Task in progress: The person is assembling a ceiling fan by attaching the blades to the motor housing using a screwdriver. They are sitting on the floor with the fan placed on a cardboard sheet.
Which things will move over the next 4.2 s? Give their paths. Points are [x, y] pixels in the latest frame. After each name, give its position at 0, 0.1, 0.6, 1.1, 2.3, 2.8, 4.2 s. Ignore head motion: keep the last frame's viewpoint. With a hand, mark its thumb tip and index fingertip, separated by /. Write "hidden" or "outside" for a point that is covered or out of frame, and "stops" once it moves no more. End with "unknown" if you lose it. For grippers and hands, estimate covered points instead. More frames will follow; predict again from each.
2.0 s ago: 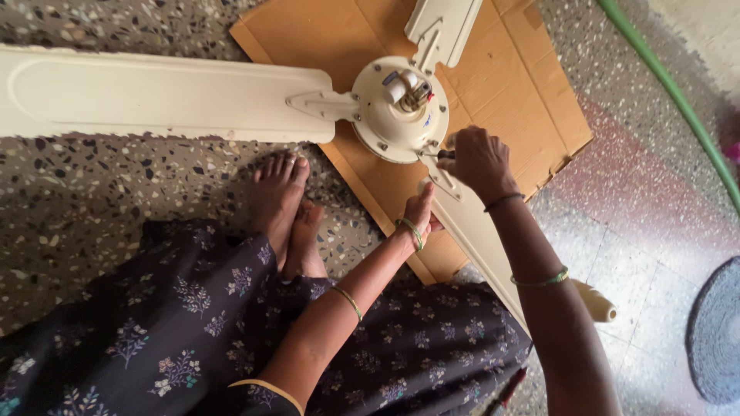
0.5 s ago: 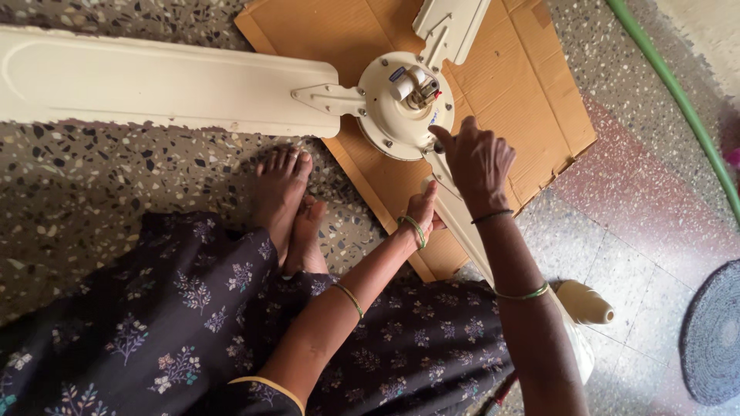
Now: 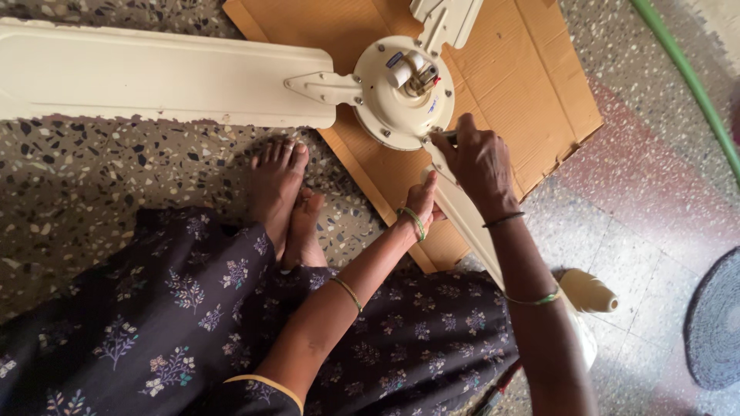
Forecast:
black-handled screwdriver: [449, 138] [446, 139] [446, 137] [448, 133] [449, 140] [452, 150] [469, 133]
right hand: [434, 135]/[463, 136] [438, 131]/[470, 138] [434, 131]/[463, 129] [445, 130]/[462, 127] [447, 144]/[465, 129] [440, 153]/[459, 137] [471, 123]/[488, 124]

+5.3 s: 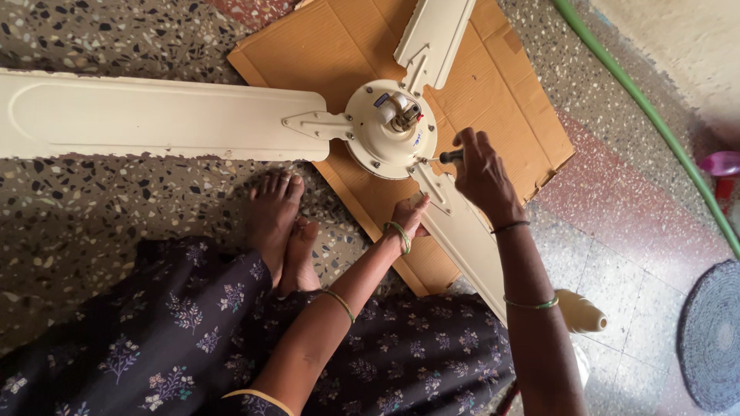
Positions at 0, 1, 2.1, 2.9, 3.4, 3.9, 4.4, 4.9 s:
right hand: [456, 157]/[460, 142] [453, 156]/[466, 138] [440, 153]/[459, 140] [441, 143]/[465, 154] [442, 144]/[464, 152] [439, 144]/[459, 144] [445, 153]/[457, 148] [446, 153]/[460, 140]

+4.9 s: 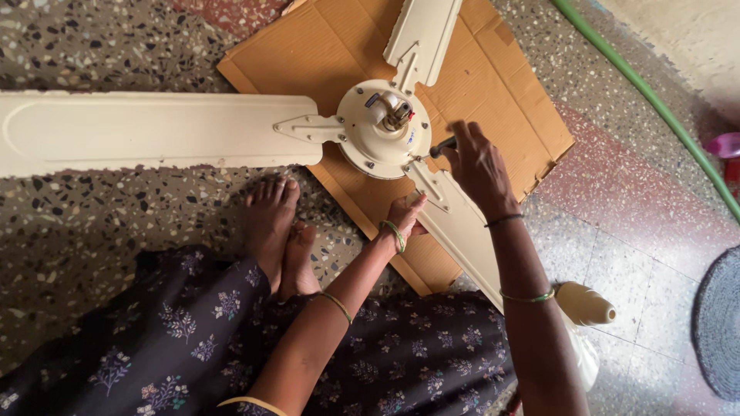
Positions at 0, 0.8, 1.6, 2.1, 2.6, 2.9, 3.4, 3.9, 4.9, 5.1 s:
cream three-blade ceiling fan: [383, 129] [396, 136] [442, 171] [440, 206] [440, 206] [440, 206] [440, 206] [440, 206] [412, 166] [416, 158]
black-handled screwdriver: [441, 148] [447, 157] [505, 240] [537, 306] [541, 294] [549, 296] [605, 328] [622, 371] [498, 283] [505, 276]
left hand: [425, 195]/[428, 197] [422, 195]/[424, 199] [419, 207]/[416, 211] [415, 220]/[408, 217] [263, 376]/[252, 323] [340, 408]/[333, 348] [368, 372]/[360, 330] [369, 345]/[362, 314] [297, 176]/[286, 123] [304, 175]/[287, 131]
right hand: [440, 149]/[454, 135] [443, 158]/[461, 140] [490, 247]/[495, 250] [547, 317]/[538, 309] [556, 307]/[543, 297] [564, 309]/[547, 302] [622, 348]/[600, 329] [622, 373]/[622, 366] [500, 278]/[493, 280] [509, 272]/[501, 274]

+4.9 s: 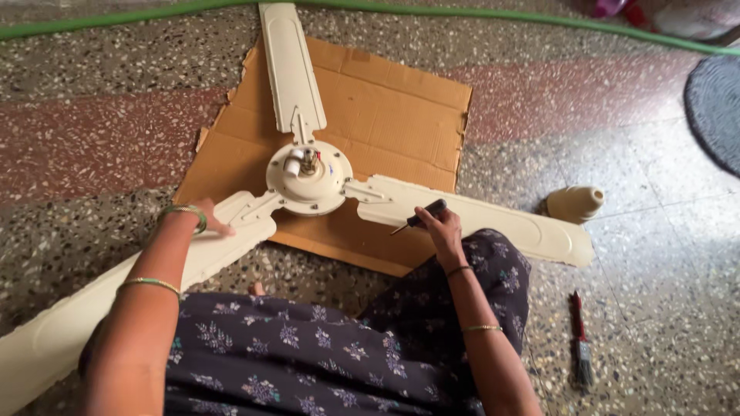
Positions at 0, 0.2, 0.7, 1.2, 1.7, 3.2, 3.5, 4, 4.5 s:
black-handled screwdriver: [423, 215] [422, 206] [416, 188] [345, 135] [338, 137] [347, 153] stops
left hand: [233, 237]/[210, 209] [238, 234]/[216, 215] [238, 248]/[227, 228] [320, 179]/[313, 146] [312, 172]/[314, 144] [315, 179]/[317, 145] [318, 181]/[319, 146] [316, 182]/[319, 148] [314, 181]/[322, 154]
right hand: [419, 210]/[420, 216] [419, 200]/[421, 207] [413, 184]/[418, 187] [348, 138]/[343, 119] [339, 141]/[333, 122] [335, 149]/[355, 142] [347, 150]/[352, 140] [344, 149]/[346, 133] [346, 150]/[351, 133]

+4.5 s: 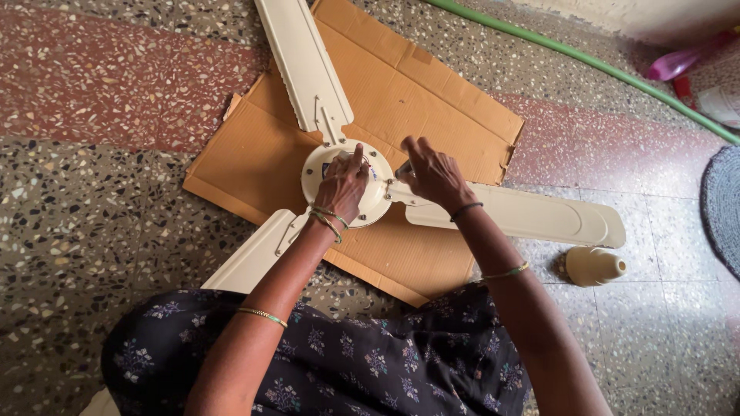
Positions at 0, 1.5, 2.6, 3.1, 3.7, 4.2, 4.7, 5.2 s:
right hand: [399, 171]/[411, 153] [397, 170]/[421, 164] [407, 177]/[422, 163] [401, 173]/[421, 162] [408, 180]/[419, 163] [396, 176]/[422, 166] [398, 165]/[423, 170] [399, 178]/[423, 180]

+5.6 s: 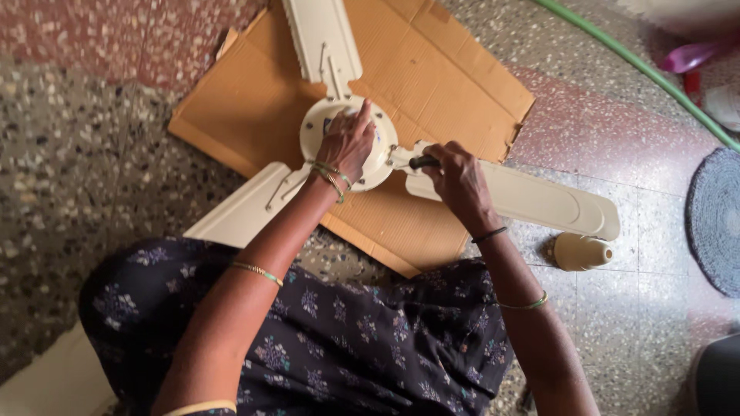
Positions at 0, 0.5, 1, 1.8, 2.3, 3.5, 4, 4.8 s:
cream three-blade ceiling fan: [348, 142] [348, 145] [349, 141] [365, 156] [367, 164] [378, 163] [381, 166] [366, 168]
black-handled screwdriver: [422, 162] [413, 159] [413, 155] [421, 171] [420, 179] [426, 175] [435, 184] [415, 194]
left hand: [360, 143]/[370, 122] [355, 149]/[367, 127] [368, 146]/[377, 114] [196, 118]/[166, 102] [231, 145]/[196, 121] [383, 127]/[361, 138] [390, 148]/[370, 152] [394, 162]/[377, 158]
right hand: [424, 170]/[426, 153] [416, 167]/[418, 148] [415, 165]/[419, 150] [431, 173]/[428, 165] [431, 181]/[427, 171] [430, 183]/[433, 168] [439, 188]/[441, 178] [413, 194]/[425, 186]

